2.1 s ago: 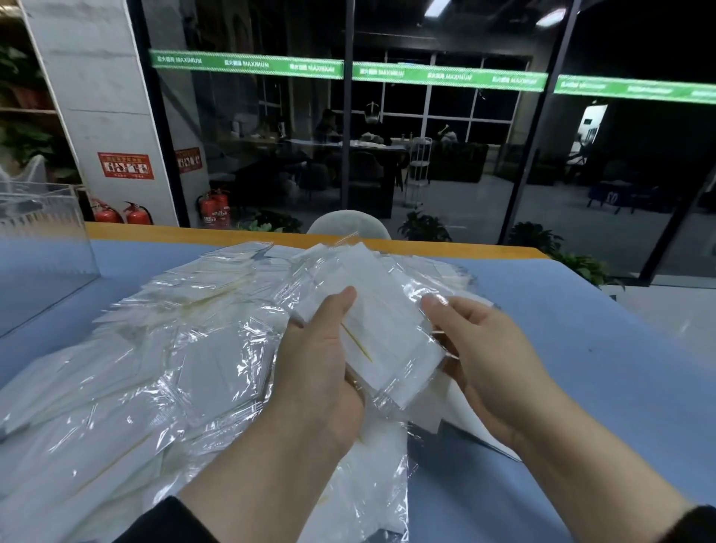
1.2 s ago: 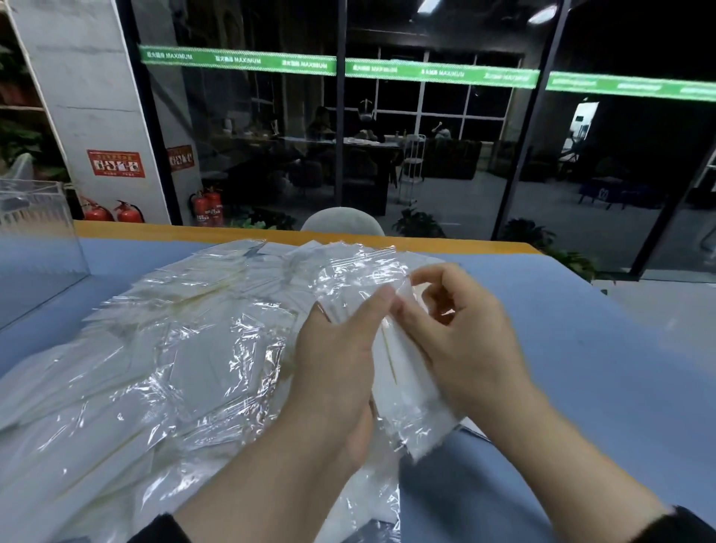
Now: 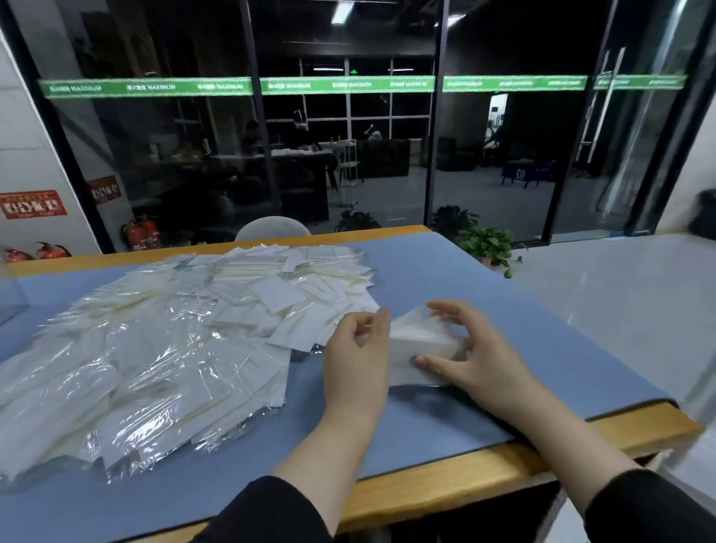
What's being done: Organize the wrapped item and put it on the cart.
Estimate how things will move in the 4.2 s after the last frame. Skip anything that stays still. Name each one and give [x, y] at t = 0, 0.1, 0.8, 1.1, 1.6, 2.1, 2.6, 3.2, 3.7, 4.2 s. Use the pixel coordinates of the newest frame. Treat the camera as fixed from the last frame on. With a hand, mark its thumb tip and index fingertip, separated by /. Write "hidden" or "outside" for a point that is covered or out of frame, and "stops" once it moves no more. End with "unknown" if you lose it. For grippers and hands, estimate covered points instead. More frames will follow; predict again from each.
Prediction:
stack of plastic-wrapped napkin packets: [416, 349] [419, 356] [404, 325] [287, 318] [92, 323] [93, 333] [62, 281] [185, 272] [200, 310] [212, 314]
left hand: [385, 309]/[388, 323] [389, 313]/[395, 331] [359, 293]/[339, 291] [268, 276]/[306, 294] [116, 339]/[126, 316] [113, 347]/[133, 323] [99, 285]/[95, 272] [185, 260]/[197, 258] [101, 234]/[170, 248] [192, 270]/[191, 266]
right hand: [415, 363]/[426, 306] [423, 359]/[439, 292] [429, 332]/[430, 317] [289, 333]/[276, 310] [210, 461]/[183, 378] [207, 390]/[188, 383] [239, 259]/[224, 255] [185, 292]/[185, 276] [213, 321]/[199, 292] [211, 330]/[215, 285]

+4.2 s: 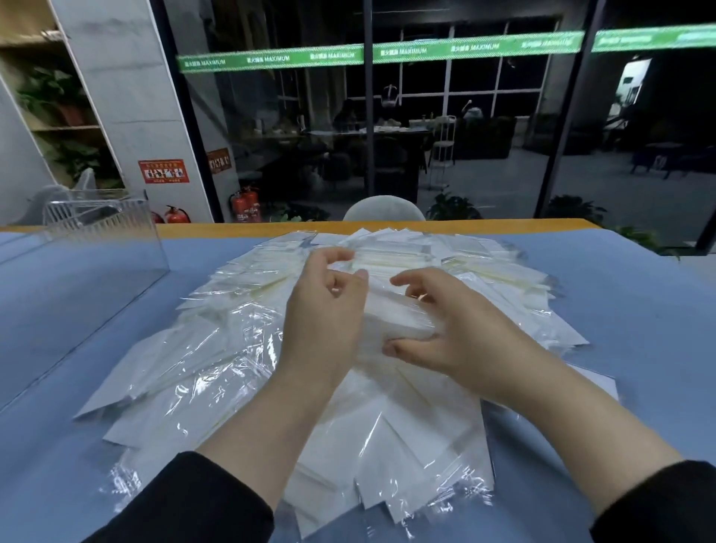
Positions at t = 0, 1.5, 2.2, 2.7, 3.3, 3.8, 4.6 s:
stack of plastic-wrapped napkin packets: [386, 325] [233, 238] [394, 315] [389, 279] [398, 339] [392, 328] outside
left hand: [364, 262]/[363, 257] [216, 210]/[213, 222] [408, 278]/[403, 272] [276, 206]/[305, 204] [375, 276]/[393, 281] [379, 248]/[385, 250] outside
right hand: [384, 346]/[389, 286] [357, 315]/[327, 308] [400, 272]/[415, 241] [414, 313]/[386, 249] [404, 357]/[388, 300] [407, 338]/[401, 308] outside

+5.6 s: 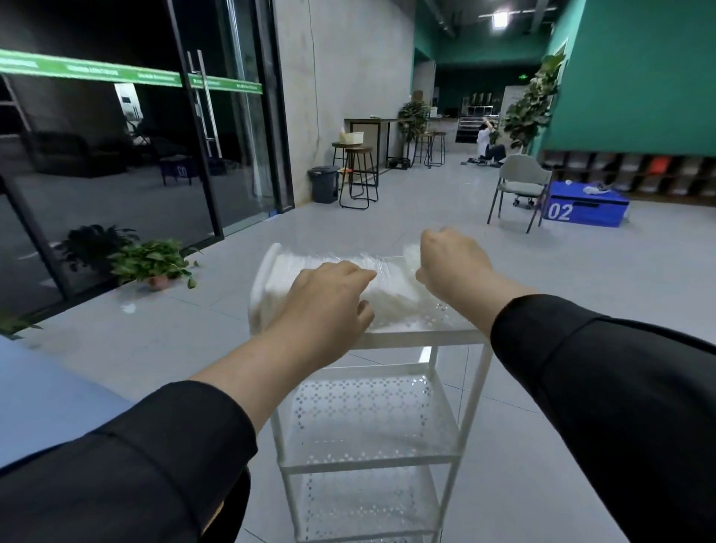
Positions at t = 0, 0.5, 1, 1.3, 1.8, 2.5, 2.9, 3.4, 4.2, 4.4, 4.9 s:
stack of plastic-wrapped napkin packets: [415, 266] [431, 288] hidden hidden hidden hidden hidden hidden hidden hidden hidden
left hand: [364, 296]/[373, 271] [414, 308]/[391, 305] [331, 267]/[328, 254] outside unknown
right hand: [428, 264]/[434, 256] [431, 252]/[437, 269] [359, 228]/[362, 232] outside unknown

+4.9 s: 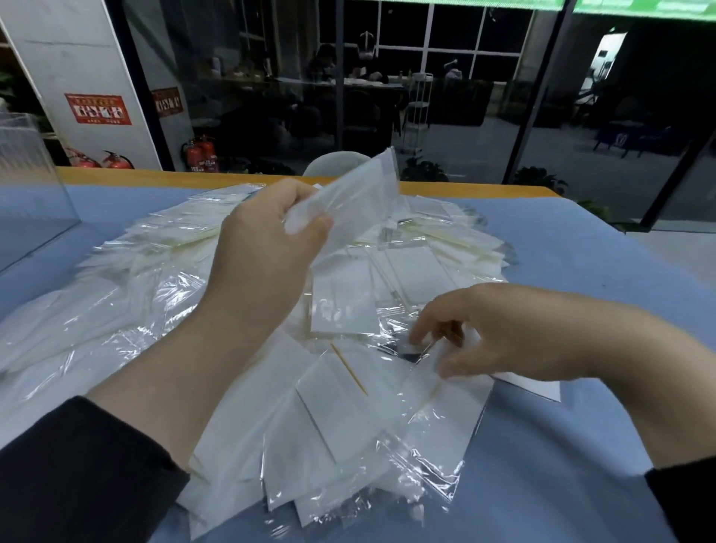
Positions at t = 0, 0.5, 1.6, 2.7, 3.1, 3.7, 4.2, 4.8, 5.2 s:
stack of plastic-wrapped napkin packets: [347, 207] [404, 278] [282, 192] [283, 217] [349, 261] [352, 280] [336, 289] [362, 265] [325, 207]
left hand: [327, 210]/[331, 206] [404, 258]/[399, 256] [263, 202]/[265, 200] [262, 212]/[258, 188] [316, 209]/[335, 233] [323, 206]/[320, 258] [297, 228]/[302, 226] [359, 266]/[340, 224] [296, 218]/[287, 202]
right hand: [431, 368]/[404, 340] [424, 252]/[433, 253] [358, 263]/[375, 212] [399, 276]/[399, 271] [357, 283]/[389, 197] [371, 294]/[377, 230] [347, 301]/[364, 230] [380, 277]/[377, 252] [457, 244]/[469, 243]

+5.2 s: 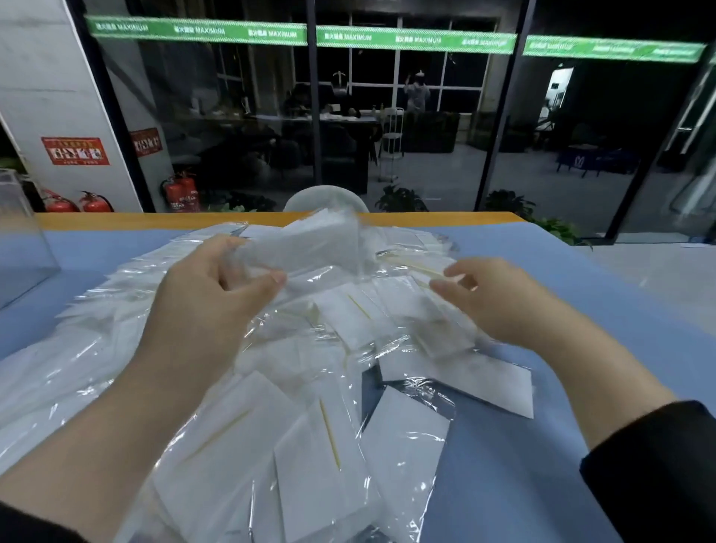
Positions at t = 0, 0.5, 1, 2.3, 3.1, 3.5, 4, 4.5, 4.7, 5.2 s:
stack of plastic-wrapped napkin packets: [304, 252] [309, 262] [303, 267] [353, 312] [271, 237] [286, 254] [282, 246] [336, 298] [343, 312] [459, 285]
left hand: [278, 264]/[269, 249] [294, 279]/[283, 276] [294, 282]/[284, 260] [324, 322]/[318, 284] [258, 260]/[249, 236] [273, 275]/[268, 254] [269, 271]/[263, 249] [324, 291]/[323, 271] [352, 309]/[338, 272] [423, 315]/[438, 257]
right hand: [430, 277]/[441, 274] [390, 300]/[404, 275] [444, 236]/[429, 216] [389, 291]/[411, 227] [374, 325]/[373, 269] [380, 329]/[355, 308] [423, 245]/[413, 255] [374, 271]/[365, 277] [375, 269]/[368, 274] [485, 308]/[479, 242]

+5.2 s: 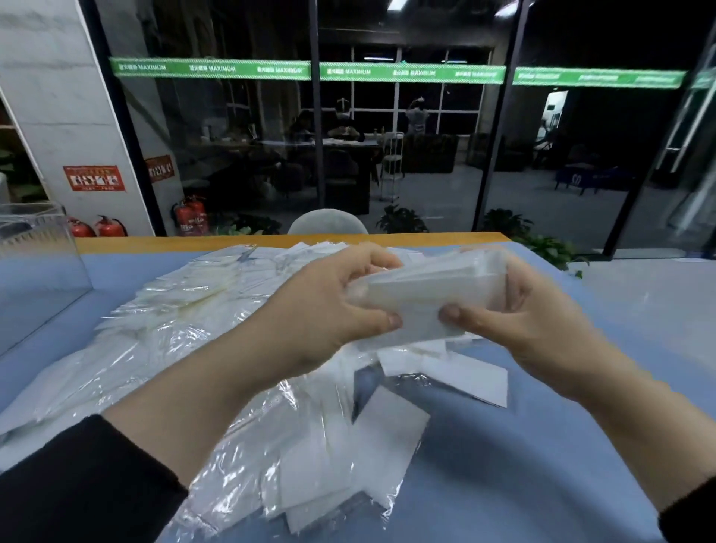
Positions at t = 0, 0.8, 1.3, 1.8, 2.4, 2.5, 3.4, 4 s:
stack of plastic-wrapped napkin packets: [427, 297] [619, 430] [674, 405] outside hidden hidden hidden hidden
left hand: [399, 320]/[407, 275] [570, 365]/[579, 375] [662, 427]/[644, 379] outside outside outside outside outside
right hand: [445, 313]/[442, 263] [636, 446]/[645, 370] outside outside unknown

